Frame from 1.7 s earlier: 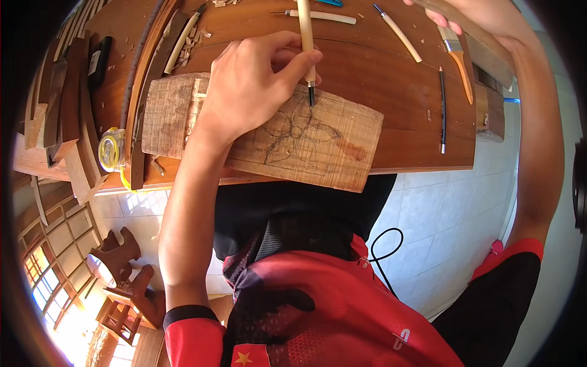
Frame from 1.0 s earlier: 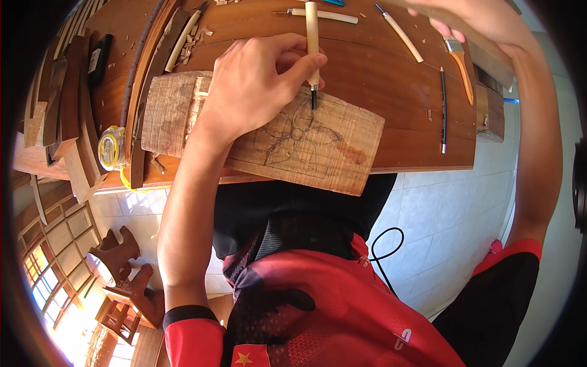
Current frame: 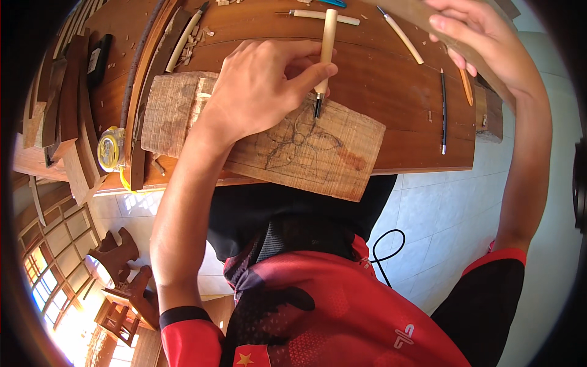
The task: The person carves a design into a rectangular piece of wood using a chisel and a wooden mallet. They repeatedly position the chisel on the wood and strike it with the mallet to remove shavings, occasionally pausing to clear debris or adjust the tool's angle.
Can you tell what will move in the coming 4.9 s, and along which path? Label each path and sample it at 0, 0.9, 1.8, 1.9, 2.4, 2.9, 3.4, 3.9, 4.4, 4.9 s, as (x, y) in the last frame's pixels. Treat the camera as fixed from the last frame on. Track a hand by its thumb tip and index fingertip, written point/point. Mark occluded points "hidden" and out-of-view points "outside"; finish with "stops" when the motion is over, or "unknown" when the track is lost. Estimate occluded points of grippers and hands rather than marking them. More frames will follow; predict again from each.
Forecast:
wood-handled carving chisel: (326, 62) (333, 68) (340, 76) (337, 76) (340, 79) (339, 81) (339, 85) (344, 87) (348, 96) (349, 105)
curved wooden stick mallet: (445, 32) (436, 46) (426, 63) (438, 59) (423, 64) (424, 69) (431, 77) (429, 92) (428, 101) (428, 110)
left hand: (325, 68)/(319, 55) (327, 77)/(328, 57) (336, 84)/(333, 72) (335, 84)/(332, 70) (336, 86)/(330, 76) (336, 89)/(326, 77) (340, 94)/(330, 79) (341, 100)/(336, 85) (347, 111)/(345, 91) (347, 115)/(345, 96)
right hand: (431, 24)/(423, 22) (444, 44)/(432, 36) (439, 65)/(427, 58) (435, 66)/(424, 59) (432, 68)/(422, 61) (433, 71)/(422, 65) (430, 84)/(421, 78) (433, 104)/(425, 93) (447, 113)/(436, 99) (438, 126)/(429, 110)

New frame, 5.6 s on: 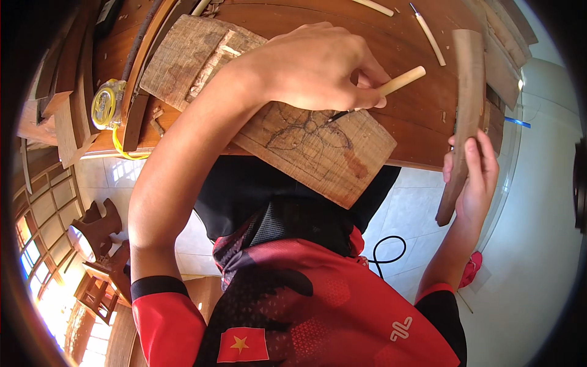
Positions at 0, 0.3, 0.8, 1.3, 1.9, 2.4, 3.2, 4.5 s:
wood-handled carving chisel: (378, 93) (379, 94) (377, 99) (376, 105) (374, 110) (371, 114) stops
curved wooden stick mallet: (468, 127) (464, 131) (440, 140) (439, 147) (433, 151) (434, 154) (443, 155) (442, 153)
left hand: (376, 101)/(371, 88) (376, 105)/(371, 91) (374, 106)/(369, 97) (372, 111)/(371, 103) (371, 117)/(371, 108) (368, 118)/(371, 109) (363, 125)/(364, 114) (361, 124)/(362, 115)
right hand: (461, 142)/(456, 124) (464, 149)/(460, 132) (448, 156)/(446, 138) (445, 164)/(442, 147) (444, 164)/(442, 148) (444, 168)/(440, 152) (436, 173)/(430, 158) (436, 168)/(439, 153)

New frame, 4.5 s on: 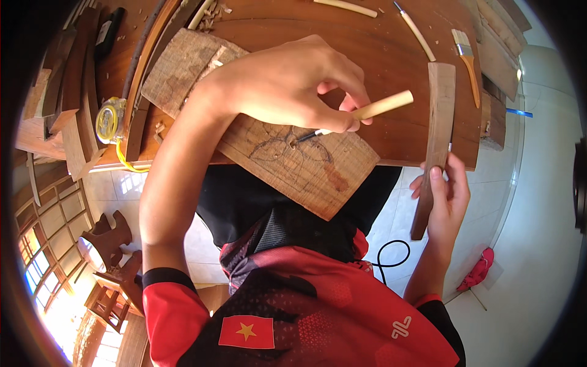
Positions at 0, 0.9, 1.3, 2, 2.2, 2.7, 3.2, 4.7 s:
wood-handled carving chisel: (358, 116) (280, 140) (214, 96) (198, 74) (207, 73) (210, 54) (372, 64) (382, 146)
curved wooden stick mallet: (437, 150) (393, 80) (395, 80) (402, 72) stops
rectangular wood board with flower design: (259, 125) (259, 125) (259, 125) (259, 125) (259, 125) (259, 125) (259, 125) (281, 104)
left hand: (349, 127)/(351, 118) (287, 142)/(280, 135) (232, 114)/(215, 120) (219, 74)/(216, 45) (225, 70)/(221, 51) (227, 103)/(224, 86) (280, 178)/(300, 74) (279, 149)/(270, 44)
right hand: (433, 166)/(435, 150) (386, 83)/(396, 68) (387, 83)/(398, 66) (311, 156)/(309, 144) (310, 149)/(307, 143) (369, 92)/(362, 61) (380, 60)/(354, 43) (385, 157)/(391, 140)

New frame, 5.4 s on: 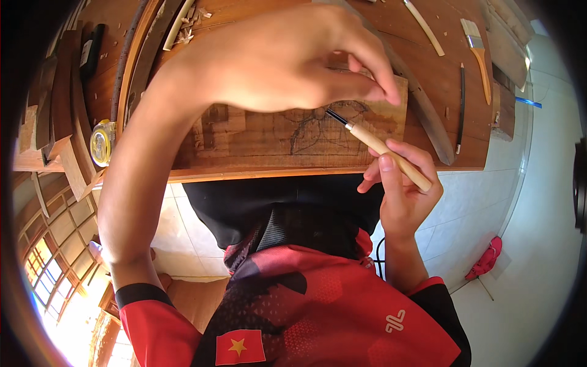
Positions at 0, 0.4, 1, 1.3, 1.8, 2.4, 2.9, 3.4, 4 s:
wood-handled carving chisel: (380, 150) (378, 151) (381, 153) (375, 153) (372, 154) (375, 150) (391, 67) (384, 92) (386, 89)
curved wooden stick mallet: (408, 81) (408, 81) (408, 81) (408, 81) (497, 122) (445, 172) (472, 96) (451, 182) (436, 196)
rectangular wood board with flower design: (275, 121) (275, 121) (275, 121) (275, 121) (275, 121) (275, 121) (290, 80) (285, 84) (285, 84)
left hand: (372, 97)/(390, 97) (381, 145)/(386, 130) (364, 147)/(374, 135) (362, 146)/(371, 135) (362, 146)/(371, 134) (354, 140)/(364, 132) (369, 72)/(373, 64) (370, 86)/(372, 79) (373, 85)/(376, 77)
right hand: (379, 158)/(385, 140) (374, 161)/(383, 144) (384, 169)/(406, 145) (450, 140)/(460, 123) (441, 185)/(447, 171) (403, 194)/(386, 183) (424, 117)/(418, 106) (425, 202)/(415, 186) (406, 213)/(403, 199)

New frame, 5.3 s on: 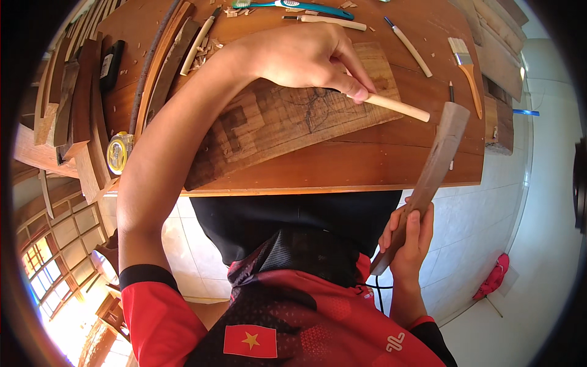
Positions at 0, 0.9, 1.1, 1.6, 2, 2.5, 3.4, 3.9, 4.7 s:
wood-handled carving chisel: (378, 100) (374, 80) (369, 73) (364, 63) (357, 51) (353, 47) (342, 42) (327, 37) (317, 43)
curved wooden stick mallet: (425, 191) (437, 156) (442, 139) (452, 114) (463, 91) (451, 72) (451, 50) (435, 31) (429, 22)
left hand: (363, 100)/(365, 90) (360, 85)/(356, 78) (354, 80)/(351, 73) (350, 72)/(349, 63) (341, 65)/(341, 55) (337, 63)/(333, 53) (325, 55)/(319, 45) (319, 51)/(308, 45) (313, 55)/(301, 49)
right hand: (413, 210)/(402, 201) (434, 173)/(422, 166) (445, 153)/(428, 147) (453, 126)/(436, 126) (461, 94)/(442, 98) (458, 69)/(442, 78) (449, 50)/(438, 58) (442, 32)/(430, 40) (424, 15)/(421, 27)

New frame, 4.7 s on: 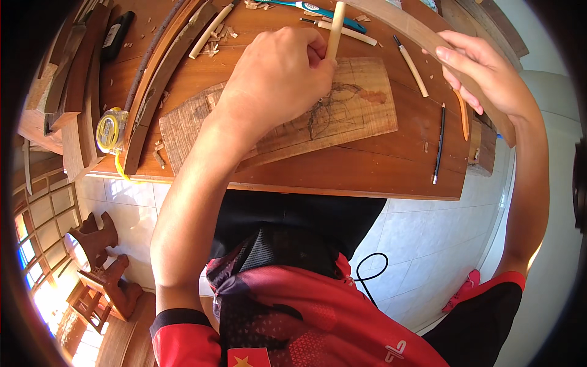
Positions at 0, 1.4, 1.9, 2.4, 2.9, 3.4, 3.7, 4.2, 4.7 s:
wood-handled carving chisel: (332, 50) (320, 55) (324, 57) (324, 60) (320, 64) (315, 65) (315, 67) (316, 66) (314, 62)
curved wooden stick mallet: (442, 50) (456, 51) (443, 47) (444, 46) (444, 49) (446, 49) (434, 47) (443, 36) (385, 87)
rectangular wood board with flower design: (281, 115) (281, 115) (281, 115) (281, 115) (281, 115) (281, 115) (281, 115) (281, 115) (285, 128)
left hand: (327, 61)/(314, 53) (321, 65)/(296, 64) (321, 69)/(298, 67) (322, 75)/(300, 71) (318, 78)/(292, 74) (319, 84)/(289, 81) (319, 84)/(288, 81) (318, 85)/(295, 78) (317, 84)/(300, 85)
right hand: (437, 43)/(430, 52) (431, 34)/(418, 26) (433, 31)/(424, 25) (435, 31)/(425, 28) (435, 43)/(423, 37) (433, 48)/(419, 39) (434, 46)/(422, 32) (432, 41)/(426, 45) (364, 134)/(380, 77)

